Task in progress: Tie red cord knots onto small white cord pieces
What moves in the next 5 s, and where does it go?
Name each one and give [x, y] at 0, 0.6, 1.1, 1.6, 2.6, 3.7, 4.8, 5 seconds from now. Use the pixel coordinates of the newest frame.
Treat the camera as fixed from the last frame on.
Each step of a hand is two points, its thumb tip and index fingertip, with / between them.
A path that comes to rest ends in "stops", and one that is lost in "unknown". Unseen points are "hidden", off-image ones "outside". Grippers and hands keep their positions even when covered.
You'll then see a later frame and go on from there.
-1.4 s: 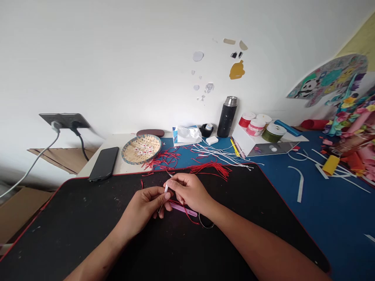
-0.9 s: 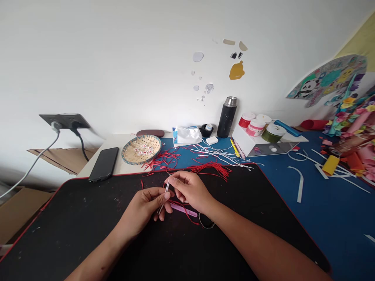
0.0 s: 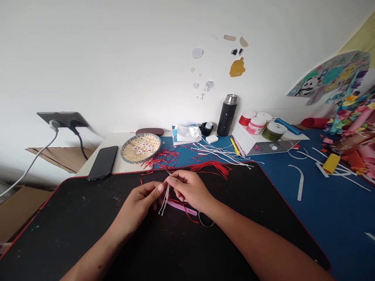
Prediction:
small white cord bundle: [166, 196] [162, 192] [159, 187] [157, 188] [157, 188] [161, 193] stops
left hand: [168, 185]/[167, 200] [164, 183]/[162, 191] [159, 181]/[157, 185] [155, 179]/[154, 182] [157, 180]/[158, 183] [162, 185]/[160, 188] [163, 189]/[162, 194] [163, 188]/[161, 195]
right hand: [167, 178]/[166, 184] [165, 178]/[166, 185] [159, 189]/[164, 199] [160, 188]/[164, 199] [160, 194]/[160, 194] [162, 187]/[163, 190] [158, 190]/[165, 190] [161, 185]/[166, 188]

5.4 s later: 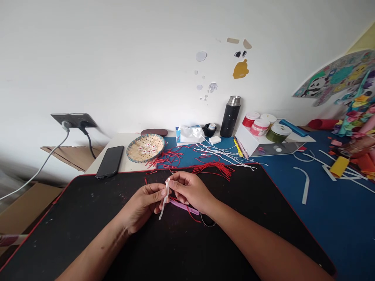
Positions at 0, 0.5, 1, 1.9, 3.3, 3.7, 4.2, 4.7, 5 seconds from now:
left hand: [171, 190]/[169, 199] [171, 191]/[170, 200] [170, 188]/[173, 199] [174, 195]/[175, 201] [173, 192]/[175, 196] [173, 192]/[174, 195] [173, 194]/[173, 200] [171, 191]/[169, 193] [176, 197]/[170, 196]

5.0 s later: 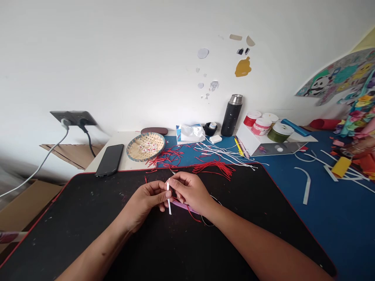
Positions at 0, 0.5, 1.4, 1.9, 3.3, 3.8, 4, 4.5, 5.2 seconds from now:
small white cord bundle: [169, 197] [168, 197] [167, 200] [166, 202] [161, 184] stops
left hand: [176, 196]/[171, 195] [174, 192]/[173, 198] [173, 192]/[172, 199] [171, 194]/[172, 198] [162, 180]/[162, 179] [164, 183]/[163, 184] [164, 184]/[164, 185] stops
right hand: [167, 179]/[169, 185] [167, 182]/[169, 185] [169, 178]/[168, 185] [169, 178]/[168, 185] [163, 190]/[160, 187] [165, 185]/[164, 189] [165, 184]/[167, 188] stops

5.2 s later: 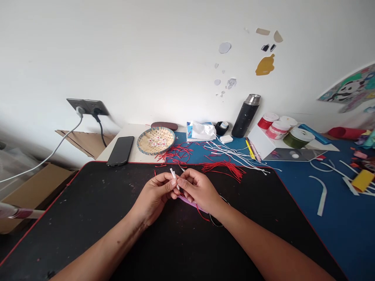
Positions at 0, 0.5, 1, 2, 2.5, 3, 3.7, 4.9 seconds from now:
small white cord bundle: [175, 179] [175, 179] [179, 186] [181, 192] [184, 191] [184, 187] [184, 185] [181, 182]
left hand: [180, 182]/[177, 181] [180, 181]/[178, 184] [187, 187]/[185, 193] [187, 191]/[185, 197] [189, 189]/[187, 196] [190, 195]/[189, 192] [187, 190]/[187, 189] [187, 186]/[188, 193]
right hand: [177, 179]/[181, 184] [177, 179]/[181, 184] [177, 178]/[179, 180] [179, 177]/[181, 183] [180, 175]/[185, 182] [182, 176]/[186, 183] [183, 173]/[186, 180] [180, 175]/[182, 180]

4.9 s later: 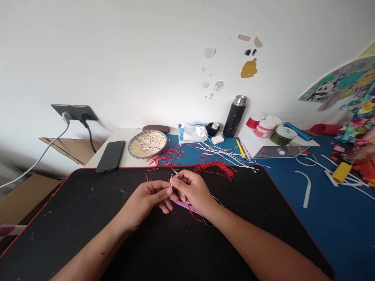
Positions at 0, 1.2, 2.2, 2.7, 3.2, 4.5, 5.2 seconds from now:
small white cord bundle: [171, 184] [171, 186] [171, 186] [167, 181] [163, 179] stops
left hand: [177, 189]/[179, 195] [177, 188]/[179, 197] [178, 188]/[177, 197] [169, 180]/[167, 180] [169, 181]/[168, 178] [171, 181]/[169, 182] [167, 181]/[166, 180]

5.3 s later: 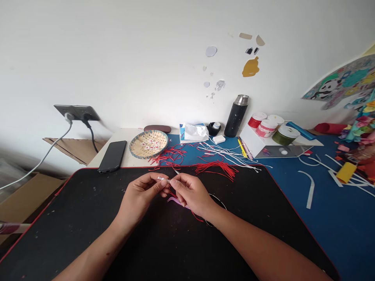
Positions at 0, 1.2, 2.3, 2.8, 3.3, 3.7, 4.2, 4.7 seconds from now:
small white cord bundle: [163, 180] [167, 181] stops

